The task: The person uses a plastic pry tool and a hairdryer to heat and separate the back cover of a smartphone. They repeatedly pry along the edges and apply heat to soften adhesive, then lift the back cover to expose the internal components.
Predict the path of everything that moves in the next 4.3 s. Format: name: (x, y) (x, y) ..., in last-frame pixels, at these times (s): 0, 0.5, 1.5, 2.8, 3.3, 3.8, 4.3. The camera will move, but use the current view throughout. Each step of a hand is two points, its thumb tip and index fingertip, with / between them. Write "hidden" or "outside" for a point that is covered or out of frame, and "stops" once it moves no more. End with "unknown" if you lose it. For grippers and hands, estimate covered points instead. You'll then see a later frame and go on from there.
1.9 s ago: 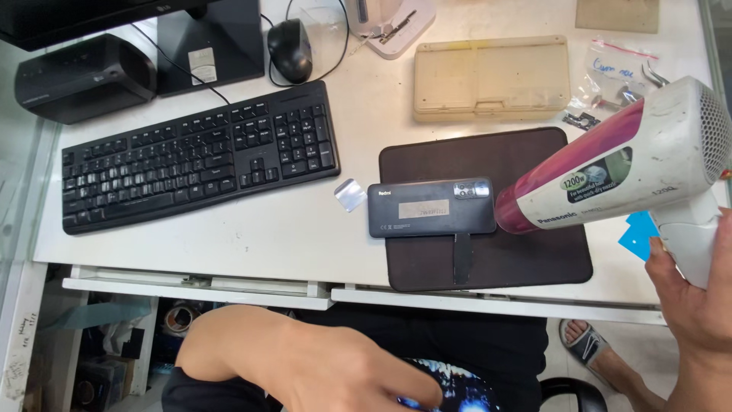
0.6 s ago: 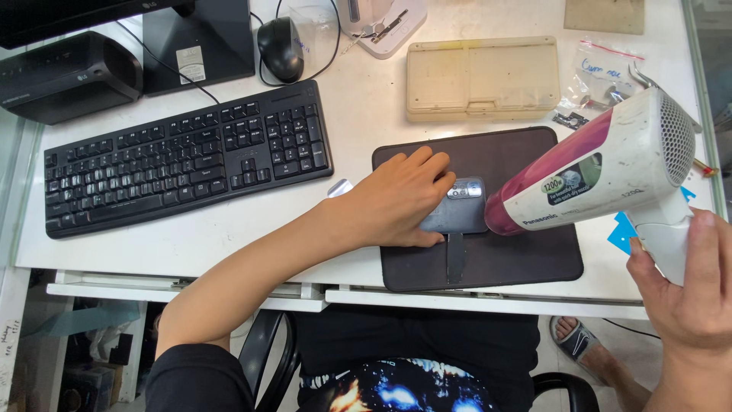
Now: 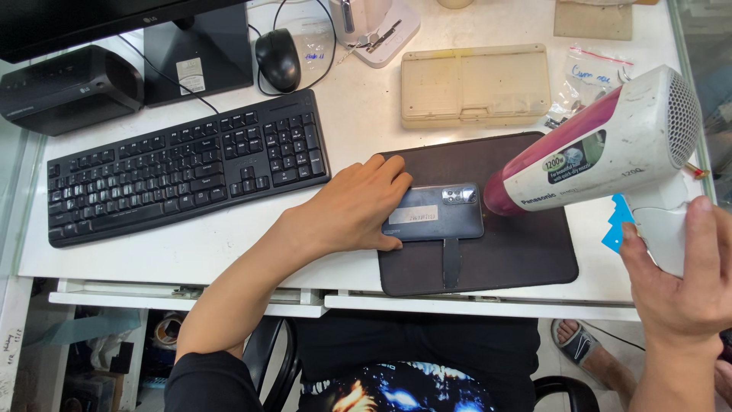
white and pink hairdryer: (620, 144) (616, 143) (613, 146) (620, 158) (609, 158) stops
left hand: (392, 250)/(394, 192) (393, 248)/(397, 190) (416, 247)/(416, 183) (404, 246)/(432, 175) (404, 247)/(431, 176) (404, 247)/(432, 175) (408, 249)/(434, 169)
right hand: (634, 226)/(700, 205) (625, 230)/(687, 214) (623, 233)/(681, 215) (636, 236)/(701, 219) (631, 238)/(689, 222) stops

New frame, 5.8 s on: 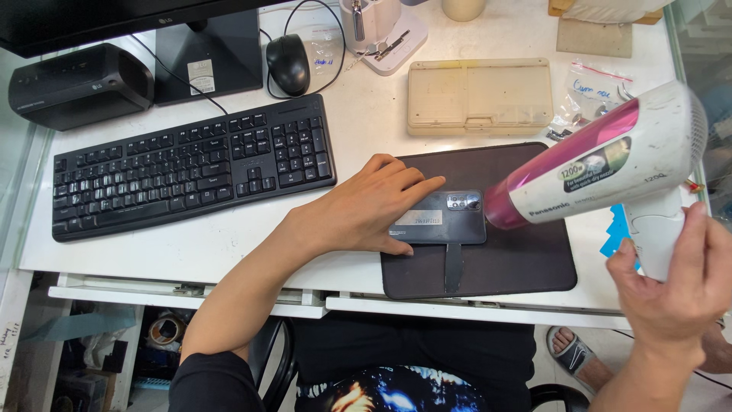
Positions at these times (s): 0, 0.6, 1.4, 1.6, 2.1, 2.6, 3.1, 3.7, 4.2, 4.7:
white and pink hairdryer: (627, 160) (604, 165) (606, 172) stops
dark blue smartphone: (423, 217) (424, 226) (425, 235) (421, 235) (414, 235) (418, 240) (421, 243) (426, 249) (423, 251) (430, 250)
black pry tool: (453, 269) (471, 244) (473, 235) (479, 229) (478, 228) (484, 230) (484, 228) (490, 226) (489, 226) (493, 219)
left hand: (406, 257)/(439, 179) (433, 259)/(411, 186) (449, 259)/(411, 181) (455, 238)/(419, 175) (450, 193)/(452, 181) (447, 197)/(451, 187) (450, 200)/(453, 191) (449, 203)/(453, 194) stops
right hand: (633, 243)/(698, 219) (641, 237)/(673, 203) (460, 236)/(479, 222) (464, 229)/(474, 219) (455, 220)/(453, 232) (462, 226)/(460, 236) (464, 224)/(463, 238) (469, 222)/(467, 233) (466, 225)/(465, 233) (470, 214)/(468, 222)

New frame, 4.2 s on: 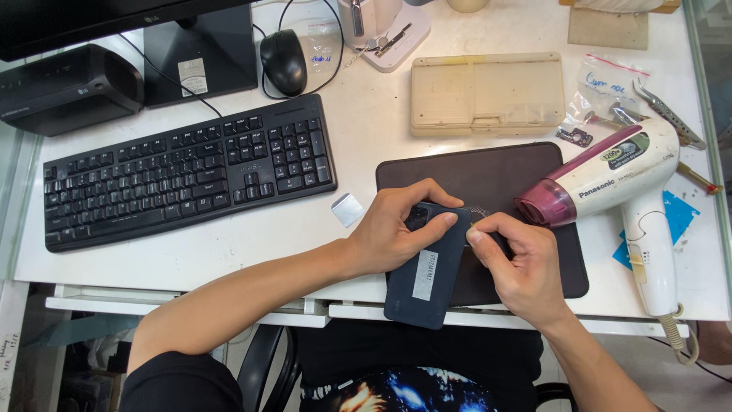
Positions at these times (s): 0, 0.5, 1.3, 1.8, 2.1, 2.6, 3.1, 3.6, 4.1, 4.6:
black pry tool: (495, 237) (501, 230) (497, 226) (498, 225) (499, 216) (497, 215) (498, 217) (498, 219) (502, 231) (503, 234)
left hand: (452, 220)/(455, 207) (451, 218)/(454, 205) (441, 214)/(440, 201) (444, 223)/(443, 212) (442, 218)/(442, 204) (441, 216)/(439, 205) (441, 214)/(438, 203) (443, 216)/(442, 207) (444, 215)/(443, 206) (446, 226)/(444, 214)
right hand: (472, 235)/(471, 243) (476, 224)/(473, 233) (473, 224)/(472, 222) (473, 228)/(474, 227) (479, 220)/(483, 215) (476, 216)/(481, 217) (482, 218)/(492, 215) (473, 232)/(472, 218) (476, 227)/(468, 233) (476, 229)/(471, 231)

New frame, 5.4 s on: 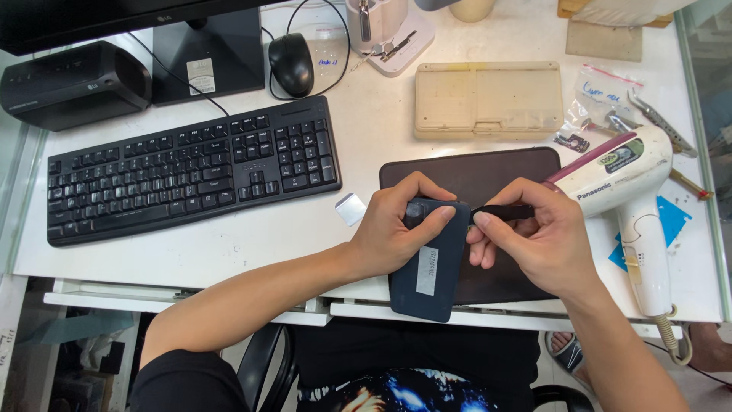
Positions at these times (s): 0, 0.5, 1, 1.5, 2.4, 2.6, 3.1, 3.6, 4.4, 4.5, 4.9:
dark blue smartphone: (429, 260) (428, 264) (421, 268) (418, 263) (414, 268) (414, 269) (424, 234) (423, 248) (427, 243) (428, 244) (429, 250)
black pry tool: (503, 212) (500, 212) (491, 213) (487, 205) (480, 211) (483, 213) (500, 215) (506, 272) (513, 278) (508, 274) (513, 281)
left hand: (448, 213)/(445, 202) (452, 223)/(449, 212) (456, 232)/(454, 222) (452, 225)/(445, 212) (460, 251)/(453, 209) (462, 249)/(454, 205) (453, 259)/(450, 192) (456, 290)/(478, 240) (461, 262)/(489, 231) (466, 264)/(490, 227) (470, 287)/(480, 227)
right hand: (483, 218)/(486, 219) (481, 221)/(481, 223) (472, 224)/(479, 234) (468, 209)/(470, 219) (456, 218)/(464, 225) (458, 216)/(465, 224) (478, 217)/(482, 223) (495, 279)/(489, 275) (491, 274)/(497, 265) (488, 275)/(497, 277) (488, 278)/(492, 285)

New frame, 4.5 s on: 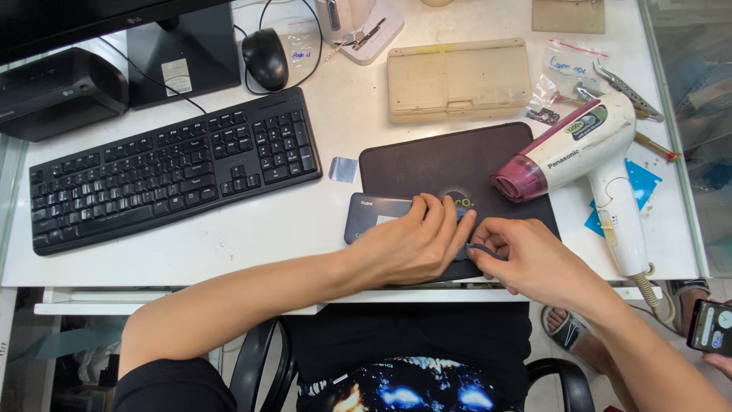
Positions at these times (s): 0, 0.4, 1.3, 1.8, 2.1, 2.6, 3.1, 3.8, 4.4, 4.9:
dark blue smartphone: (407, 227) (408, 232) (406, 231) (405, 233) (404, 232) (403, 233) (403, 237) stops
left hand: (445, 243)/(466, 205) (451, 266)/(457, 206) (445, 266)/(451, 207) (442, 271)/(448, 215) (440, 268)/(447, 213) (446, 270)/(450, 214) (447, 275)/(447, 214) (449, 271)/(442, 217) (406, 252)/(437, 216) (406, 251)/(434, 219)
right hand: (468, 252)/(479, 255) (468, 255)/(473, 262) (466, 250)/(470, 262) (470, 240)/(469, 250) (476, 237)/(476, 249) (466, 240)/(472, 256) (467, 239)/(470, 254) (465, 242)/(466, 258) (462, 244)/(465, 245) (459, 248)/(463, 248)

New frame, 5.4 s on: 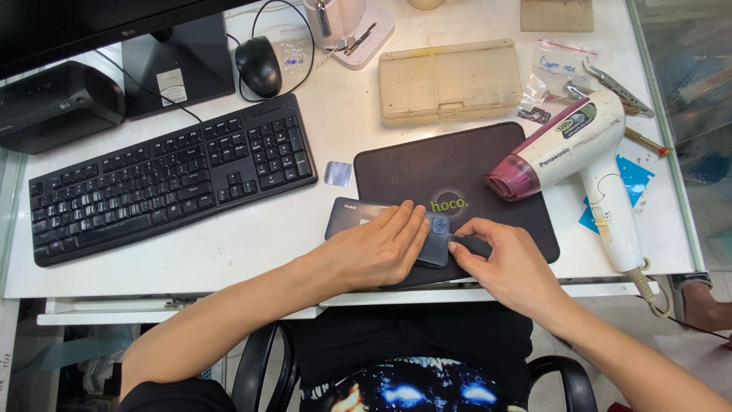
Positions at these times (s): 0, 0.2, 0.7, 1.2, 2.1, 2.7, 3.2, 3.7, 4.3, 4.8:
dark blue smartphone: (388, 233) (388, 233) (378, 233) (381, 237) (379, 241) (386, 247) (395, 246) (393, 247) (393, 252) (392, 253)
black pry tool: (472, 245) (472, 246) (463, 245) (464, 248) (462, 249) (472, 263) (482, 250) stops
left hand: (398, 246)/(422, 217) (398, 246)/(421, 217) (359, 233)/(383, 196) (354, 223)/(367, 196) (385, 278)/(382, 215) (389, 280)/(391, 213) (427, 278)/(436, 211) (426, 285)/(440, 215) (422, 290)/(441, 219) (422, 291)/(439, 220)
right hand: (450, 247)/(457, 242) (451, 248)/(458, 243) (442, 247)/(449, 239) (444, 247)/(451, 247) (444, 251)/(450, 247) (451, 260)/(458, 262) (459, 245)/(460, 257) (461, 244)/(458, 253) stops

